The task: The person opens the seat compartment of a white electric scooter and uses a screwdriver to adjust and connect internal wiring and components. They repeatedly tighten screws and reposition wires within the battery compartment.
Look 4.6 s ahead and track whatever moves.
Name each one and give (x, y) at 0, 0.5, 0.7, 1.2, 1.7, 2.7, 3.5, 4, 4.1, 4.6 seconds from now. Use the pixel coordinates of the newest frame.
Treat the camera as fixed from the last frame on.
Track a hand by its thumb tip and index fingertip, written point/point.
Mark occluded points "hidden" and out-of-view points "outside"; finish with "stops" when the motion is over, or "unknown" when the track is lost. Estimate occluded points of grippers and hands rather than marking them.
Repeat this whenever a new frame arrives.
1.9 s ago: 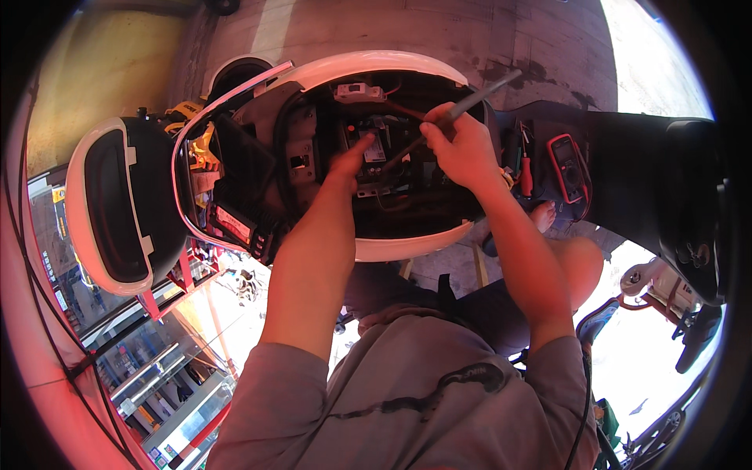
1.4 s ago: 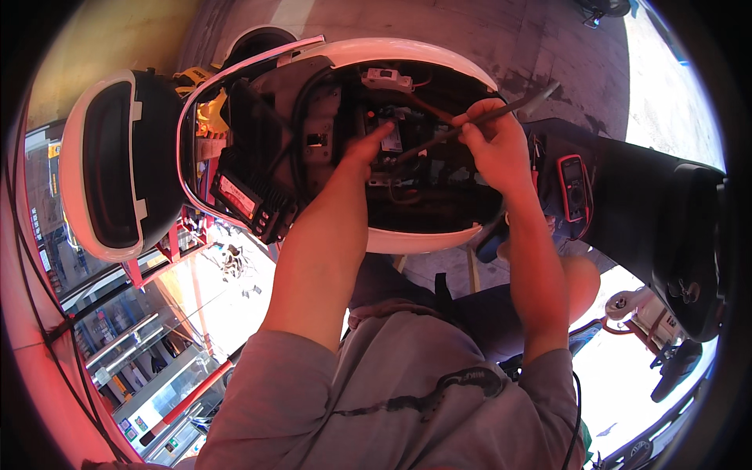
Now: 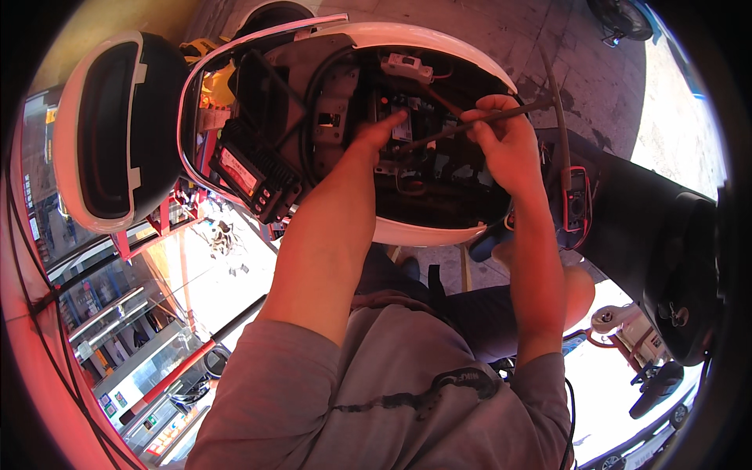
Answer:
T-handle socket wrench: (479, 121) (484, 119) (480, 118) (557, 116) (596, 209) (532, 195) (540, 183) stops
right hand: (475, 119)/(477, 107) (475, 119)/(475, 100) (480, 117)/(478, 98) (566, 114)/(566, 86) (591, 214)/(591, 204) (536, 178)/(543, 179) (412, 151)/(419, 147) (410, 152)/(414, 147) (411, 155)/(415, 150) (411, 153)/(411, 144)

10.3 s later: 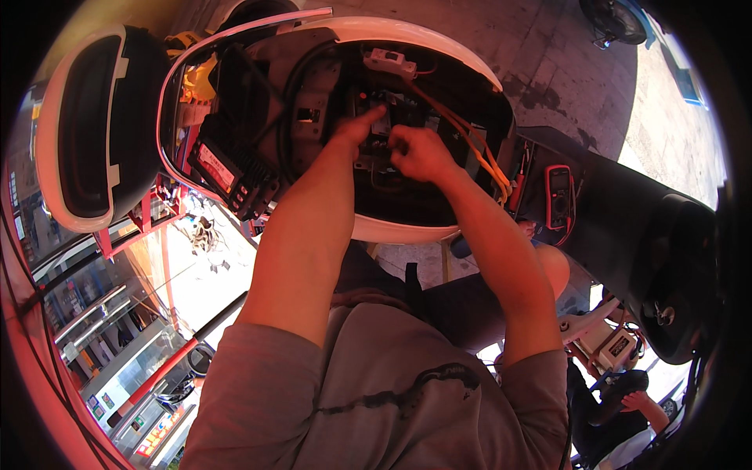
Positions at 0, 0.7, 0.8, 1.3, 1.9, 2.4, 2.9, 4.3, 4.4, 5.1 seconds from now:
right hand: (397, 154)/(395, 144) (405, 131)/(396, 125) (407, 125)/(396, 122) (383, 147)/(390, 141) (388, 147)/(390, 140) (387, 148)/(390, 141) (387, 148)/(388, 139) (397, 144)/(399, 145) (401, 137)/(399, 142) (379, 144)/(386, 141)

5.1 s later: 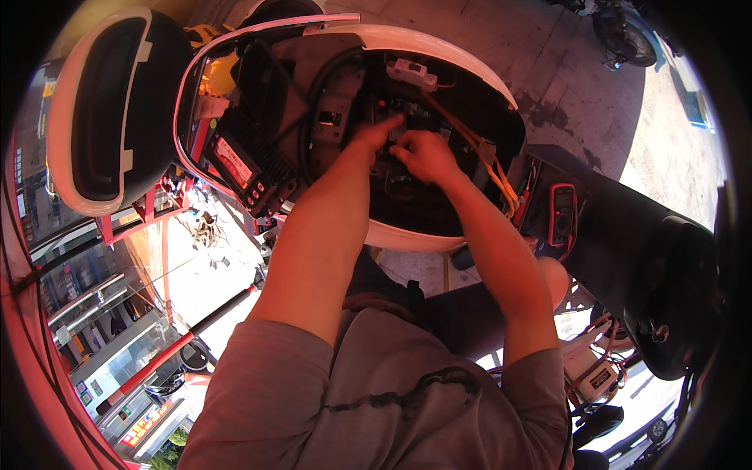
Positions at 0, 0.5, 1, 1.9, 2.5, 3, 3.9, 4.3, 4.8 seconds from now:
black controller with silver label: (391, 133) (388, 132) (388, 131) (385, 131) (382, 132) (394, 133) (392, 130) (395, 133) (401, 119)
left hand: (401, 118)/(385, 128) (399, 119)/(384, 129) (400, 118)/(385, 128) (398, 119)/(383, 128) (392, 116)/(388, 126) (396, 119)/(388, 128) (395, 111)/(399, 123) (402, 116)/(395, 124) (414, 106)/(404, 110)
right hand: (394, 152)/(400, 150) (393, 153)/(397, 147) (391, 154)/(396, 147) (393, 154)/(396, 148) (393, 158)/(396, 152) (396, 154)/(403, 149) (469, 112)/(461, 114) (554, 112)/(553, 114) (516, 129)/(523, 128)

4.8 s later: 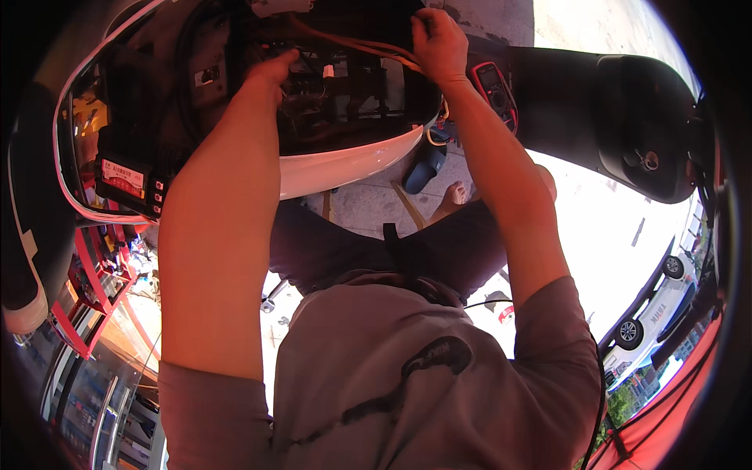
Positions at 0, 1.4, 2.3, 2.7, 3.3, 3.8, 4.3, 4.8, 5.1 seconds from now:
black controller with silver label: (289, 68) (261, 111) hidden hidden hidden hidden hidden hidden hidden
left hand: (297, 48)/(289, 60) (280, 106)/(261, 113) outside outside outside outside outside (128, 191)/(133, 188) (136, 190)/(133, 183)
right hand: (413, 19)/(420, 15) (454, 5)/(453, 8) (375, 13)/(375, 13) (340, 66)/(332, 66) (342, 62)/(342, 65) outside outside (515, 153)/(509, 135) (560, 160)/(554, 143)

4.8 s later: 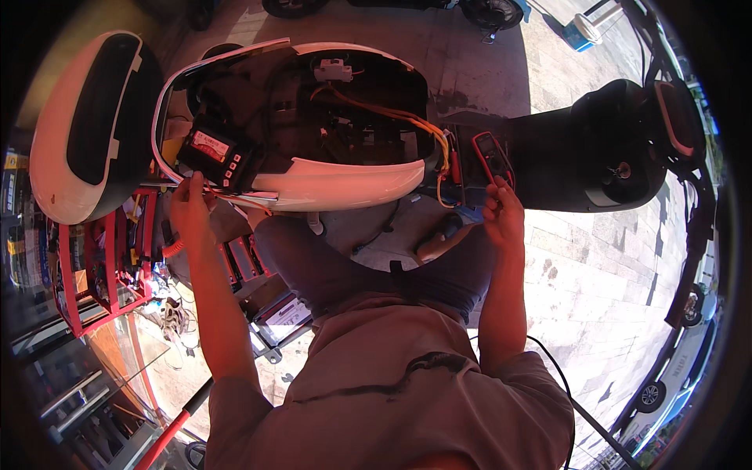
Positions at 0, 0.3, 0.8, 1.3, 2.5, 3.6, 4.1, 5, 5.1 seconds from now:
black finned controller with red label: (216, 153) (216, 153) (216, 153) (212, 155) (216, 117) (242, 136) (260, 132) (232, 160) (235, 154)
black wire harness with white connector: hidden hidden hidden hidden (334, 150) (337, 165) (335, 155) (331, 170) (331, 171)
left hand: (196, 172)/(196, 177) (202, 173)/(197, 174) (204, 173)/(200, 174) (203, 168)/(186, 173) (167, 157)/(182, 144) (192, 199)/(211, 164) (216, 183)/(234, 157) (201, 215)/(217, 185) (204, 211)/(218, 183)
right hand: (502, 189)/(496, 176) (537, 184)/(530, 171) (550, 145)/(539, 134) (422, 119)/(408, 123) (353, 157)/(356, 161) (336, 183)/(341, 183) (330, 170)/(339, 182) (323, 196)/(329, 188) (327, 200)/(330, 193)

